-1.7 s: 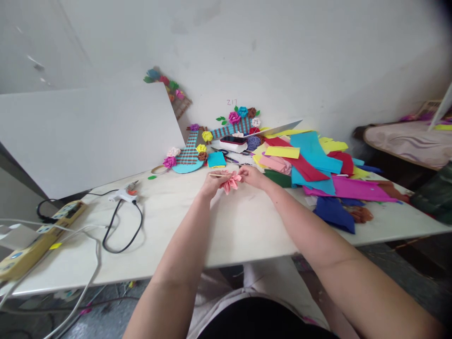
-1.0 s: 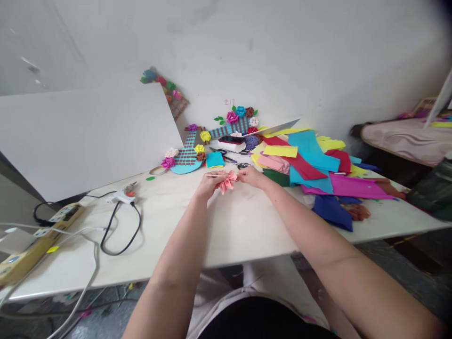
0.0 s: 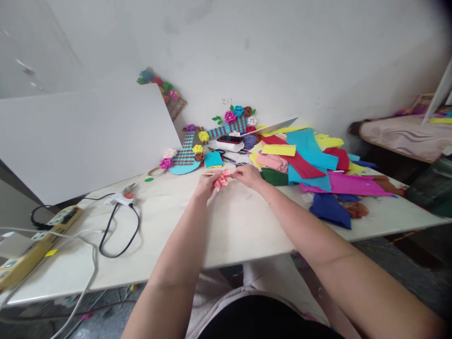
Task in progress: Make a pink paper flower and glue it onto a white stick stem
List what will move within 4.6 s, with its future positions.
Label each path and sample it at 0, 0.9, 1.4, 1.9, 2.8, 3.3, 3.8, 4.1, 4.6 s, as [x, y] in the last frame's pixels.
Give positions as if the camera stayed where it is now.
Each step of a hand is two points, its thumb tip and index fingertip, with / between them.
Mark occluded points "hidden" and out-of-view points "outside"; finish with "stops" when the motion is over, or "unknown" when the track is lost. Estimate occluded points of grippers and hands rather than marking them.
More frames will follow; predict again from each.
thin pale stick: [217, 174] [218, 173] [218, 174] [219, 174] [224, 175] [225, 174] [229, 175] stops

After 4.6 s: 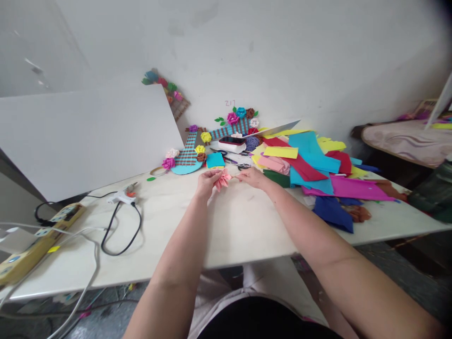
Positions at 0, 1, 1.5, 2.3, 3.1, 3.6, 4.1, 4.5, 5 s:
thin pale stick: [234, 176] [237, 175] [240, 174] [237, 167] [234, 176] [232, 173] hidden hidden hidden
left hand: [224, 173]/[223, 173] [223, 172]/[222, 173] [221, 170]/[218, 173] [229, 170]/[226, 177] [229, 171]/[231, 178] [231, 179]/[233, 177] [234, 179]/[231, 172] stops
right hand: [235, 177]/[240, 182] [237, 176]/[243, 183] [245, 175]/[247, 178] [242, 171]/[241, 172] [233, 179]/[231, 179] [233, 176]/[233, 179] [237, 177]/[235, 177] stops

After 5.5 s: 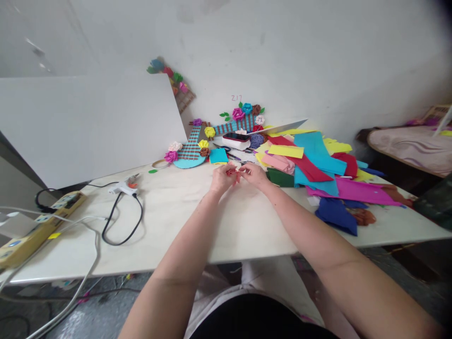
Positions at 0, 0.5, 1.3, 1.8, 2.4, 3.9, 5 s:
thin pale stick: hidden hidden [236, 161] [238, 162] hidden hidden [247, 178]
right hand: [239, 173]/[239, 172] [238, 172]/[236, 171] [241, 168]/[240, 165] [244, 168]/[243, 169] [240, 171]/[238, 172] [239, 172]/[239, 174] [257, 177]/[254, 176]

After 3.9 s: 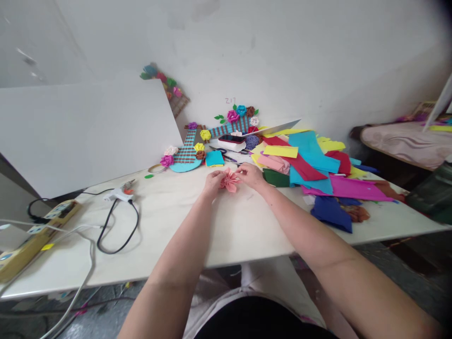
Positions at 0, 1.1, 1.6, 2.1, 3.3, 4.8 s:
thin pale stick: hidden [244, 179] [240, 165] [233, 166] [230, 174] [228, 176]
right hand: [235, 174]/[235, 175] [253, 179]/[251, 177] [248, 169]/[250, 174] [237, 170]/[235, 171] [234, 176]/[230, 175] [235, 179]/[228, 176]

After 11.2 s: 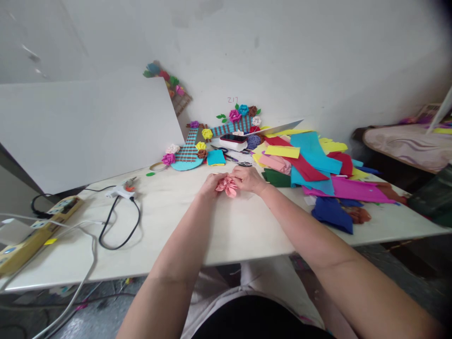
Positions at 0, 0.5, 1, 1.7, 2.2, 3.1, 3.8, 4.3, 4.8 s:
pink paper flower: [228, 186] [230, 187] [230, 187] [230, 185] [231, 184] [231, 184] [231, 175] [231, 178] [231, 180]
thin pale stick: [227, 175] [227, 176] [226, 175] [228, 174] [228, 174] [230, 174] [231, 166] [230, 168] [231, 171]
left hand: [228, 175]/[226, 178] [230, 177]/[227, 182] [231, 178]/[230, 182] [230, 174]/[229, 178] [229, 173]/[227, 180] [229, 172]/[228, 178] [235, 175]/[229, 164] [234, 175]/[231, 172] [232, 179]/[230, 175]
right hand: [233, 178]/[229, 180] [233, 177]/[232, 182] [233, 178]/[229, 179] [233, 176]/[230, 178] [232, 175]/[229, 177] [232, 176]/[229, 177] [237, 169]/[232, 169] [236, 171]/[232, 172] [234, 175]/[231, 175]

